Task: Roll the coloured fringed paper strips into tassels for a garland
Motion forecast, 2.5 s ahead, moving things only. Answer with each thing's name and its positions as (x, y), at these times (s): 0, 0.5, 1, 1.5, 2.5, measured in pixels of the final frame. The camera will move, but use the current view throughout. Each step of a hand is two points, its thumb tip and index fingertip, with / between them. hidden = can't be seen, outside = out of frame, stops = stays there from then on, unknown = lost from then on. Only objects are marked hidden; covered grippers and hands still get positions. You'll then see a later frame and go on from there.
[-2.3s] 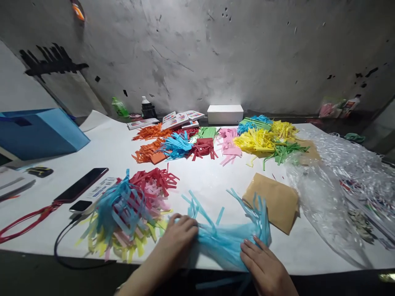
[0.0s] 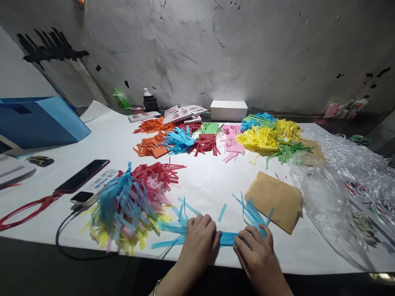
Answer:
light blue fringed paper strip: (227, 238) (230, 246) (233, 245) (237, 264) (248, 281)
left hand: (215, 231)/(216, 233) (220, 240)/(222, 249) (217, 242)/(224, 245) (226, 259)/(229, 269) (201, 271)/(213, 260)
right hand: (239, 240)/(235, 239) (245, 251)/(237, 250) (249, 247)/(239, 246) (250, 264)/(244, 270) (277, 288)/(259, 283)

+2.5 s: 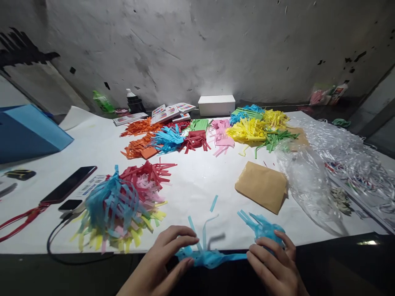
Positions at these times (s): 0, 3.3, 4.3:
light blue fringed paper strip: (231, 257) (330, 268) (262, 278)
left hand: (192, 256)/(202, 245) (323, 238)/(315, 240) (259, 250)/(263, 260)
right hand: (261, 261)/(246, 259) (337, 261)/(320, 254) (268, 262)/(268, 277)

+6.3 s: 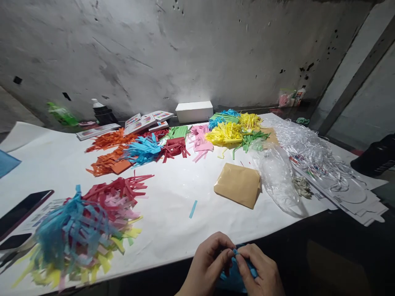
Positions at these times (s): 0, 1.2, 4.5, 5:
light blue fringed paper strip: (235, 271) (233, 276) (120, 194) (120, 194)
stack of folded orange fringed paper: (111, 163) (111, 163) (92, 148) (172, 179)
left hand: (233, 248)/(233, 254) (234, 253)/(237, 261) (85, 127)/(77, 125) (161, 162)/(159, 175)

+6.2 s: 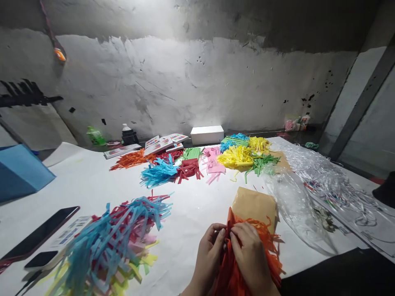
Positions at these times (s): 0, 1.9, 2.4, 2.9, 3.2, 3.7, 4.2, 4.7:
stack of folded orange fringed paper: (230, 247) hidden hidden (132, 186) stops
orange fringed paper strip: hidden (256, 210) (245, 221) (234, 233) (229, 238) (233, 248) (238, 243) (238, 235)

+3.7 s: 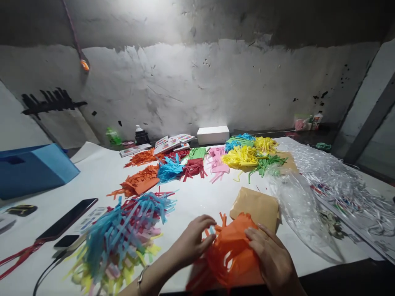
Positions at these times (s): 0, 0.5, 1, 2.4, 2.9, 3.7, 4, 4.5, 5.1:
orange fringed paper strip: (235, 247) (239, 242) (239, 234) (227, 265) (227, 248) (225, 256) (224, 262) (221, 255) (225, 267)
left hand: (216, 238)/(222, 231) (243, 251)/(262, 273) (192, 243)/(194, 247) (205, 260)/(212, 262) (210, 232)/(209, 239) (216, 252)/(216, 256) (205, 252)/(207, 259) (203, 245)/(204, 253) (211, 259)/(209, 264)
right hand: (259, 249)/(247, 244) (267, 240)/(254, 221) (254, 248)/(240, 237) (237, 253)/(230, 254) (234, 234)/(230, 230) (228, 250)/(220, 253) (231, 244)/(229, 253) (225, 241)/(225, 248) (228, 254)/(225, 262)

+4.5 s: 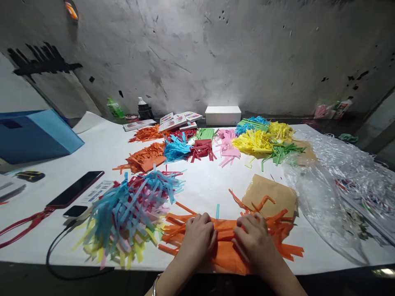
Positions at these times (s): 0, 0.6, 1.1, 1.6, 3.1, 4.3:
orange fringed paper strip: (225, 234) (229, 244) (226, 238) (226, 240) (229, 243) (332, 287)
orange fringed paper strip: (227, 257) (227, 257) (227, 257) (227, 257) (230, 262) (219, 209)
left hand: (213, 228)/(213, 236) (222, 243)/(220, 248) (210, 236)/(212, 241) (216, 236)/(221, 236) (223, 238)/(223, 248) outside
right hand: (238, 228)/(238, 235) (242, 242)/(237, 249) (240, 229)/(240, 233) (232, 235)/(231, 246) (239, 243)/(235, 250) outside/(328, 289)

